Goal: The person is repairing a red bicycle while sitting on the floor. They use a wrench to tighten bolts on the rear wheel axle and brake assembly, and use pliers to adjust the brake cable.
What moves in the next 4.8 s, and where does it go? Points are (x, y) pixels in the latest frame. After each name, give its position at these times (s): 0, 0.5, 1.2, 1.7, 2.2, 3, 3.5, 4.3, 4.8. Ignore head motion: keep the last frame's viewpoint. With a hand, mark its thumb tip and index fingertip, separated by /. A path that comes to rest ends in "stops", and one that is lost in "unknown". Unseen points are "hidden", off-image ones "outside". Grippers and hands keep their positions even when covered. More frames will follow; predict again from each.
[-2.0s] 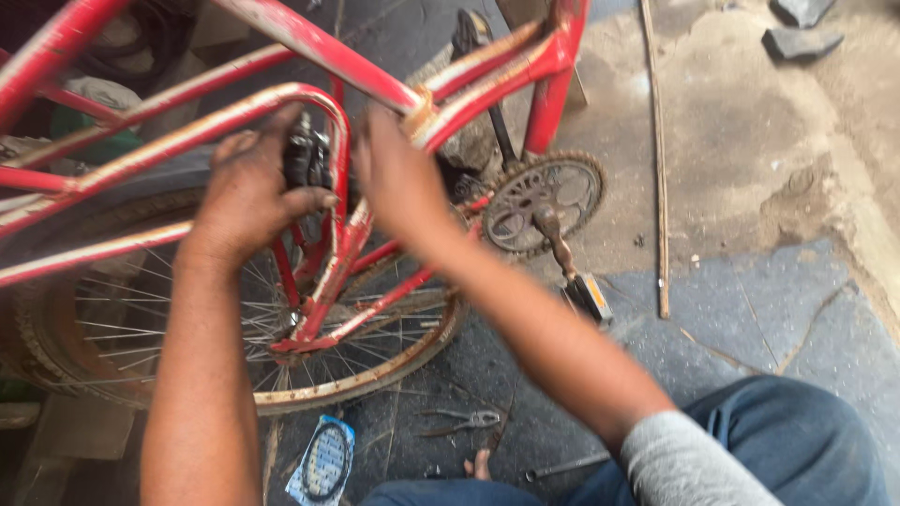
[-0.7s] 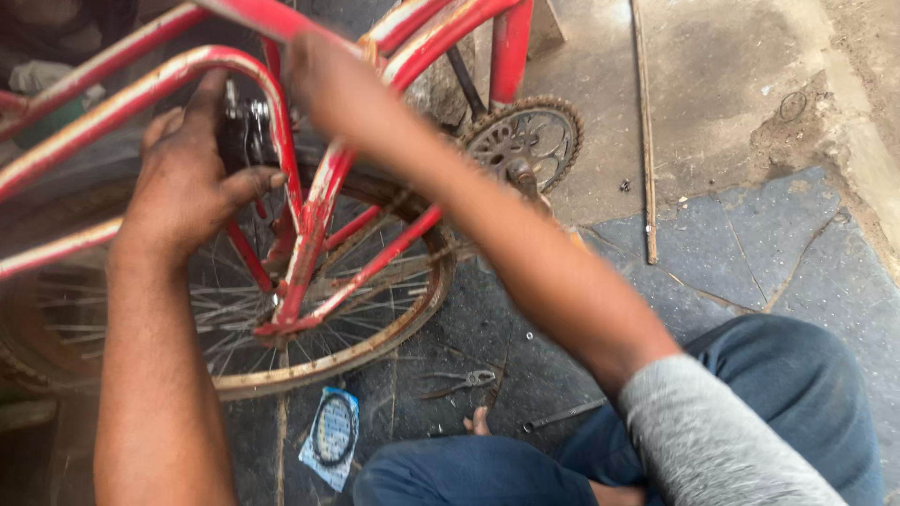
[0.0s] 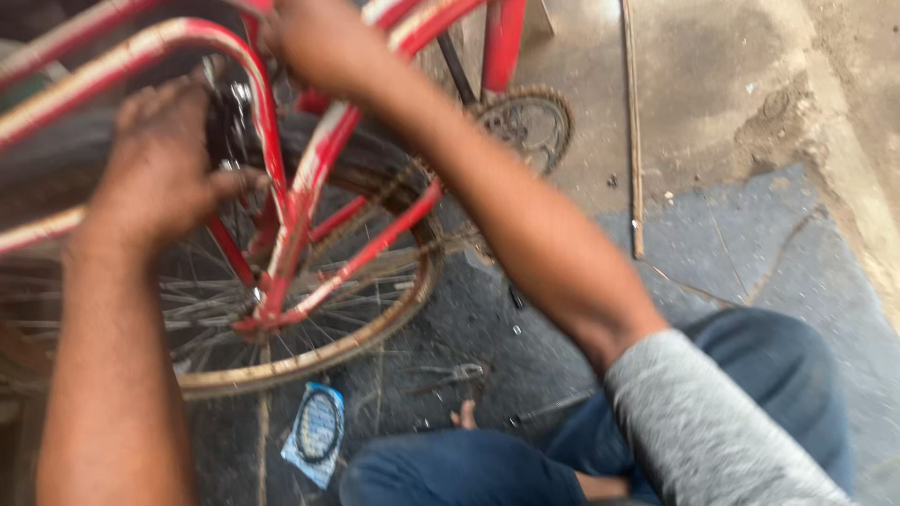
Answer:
small silver wrench: hidden (284, 112) (346, 156) (286, 112) (289, 74) (335, 16) (322, 56) (299, 124) (337, 47)
left hand: (256, 188)/(209, 99) (256, 191)/(195, 55) (227, 208)/(205, 120) (226, 202)/(181, 120) (249, 185)/(187, 113) (274, 169)/(213, 88) (279, 168)/(224, 96) (273, 167)/(219, 94) (277, 165)/(215, 85)
right hand: (266, 68)/(251, 29) (288, 122)/(283, 91) (375, 192)/(355, 179) (312, 164)/(293, 127) (307, 52)/(286, 56) (362, 8)/(357, 9) outside/(345, 3) (325, 133)/(316, 109) (365, 50)/(348, 40)

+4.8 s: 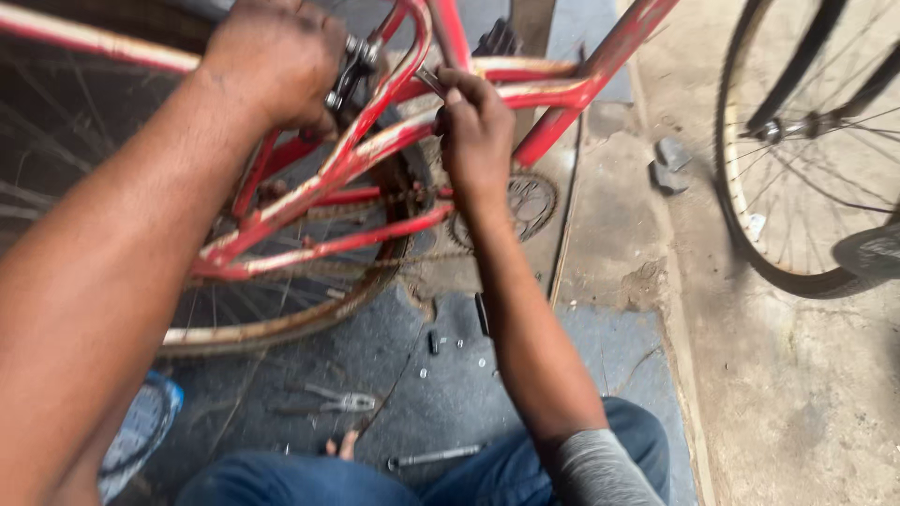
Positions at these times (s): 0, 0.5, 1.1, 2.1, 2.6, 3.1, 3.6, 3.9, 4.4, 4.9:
small silver wrench: (432, 82) (412, 96) (385, 115) (384, 114) (383, 114) (421, 69) (416, 57) (422, 84) (421, 57) (440, 78)
right hand: (453, 97)/(441, 82) (435, 53)/(428, 61) (409, 113)/(406, 94) (422, 58)/(413, 57) (399, 118)/(400, 95) (440, 65)/(426, 59) (432, 52)/(422, 42) (443, 88)/(430, 79) (430, 47)/(426, 40) (455, 78)/(454, 66)

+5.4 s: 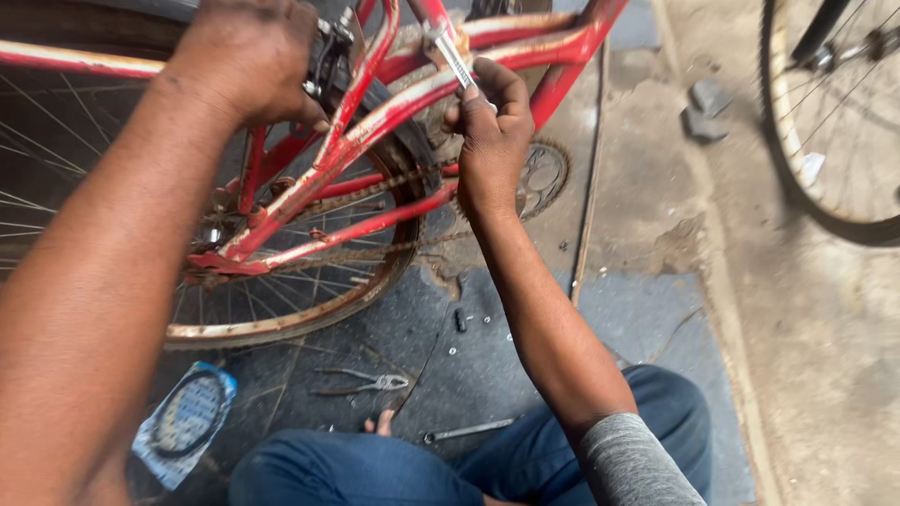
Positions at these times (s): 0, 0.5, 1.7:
small silver wrench: (457, 65) (430, 230) (363, 96)
left hand: (314, 126)/(293, 27) (271, 155)/(276, 98) (288, 150)/(270, 41)
right hand: (473, 89)/(475, 67) (447, 239)/(436, 227) (371, 105)/(379, 88)

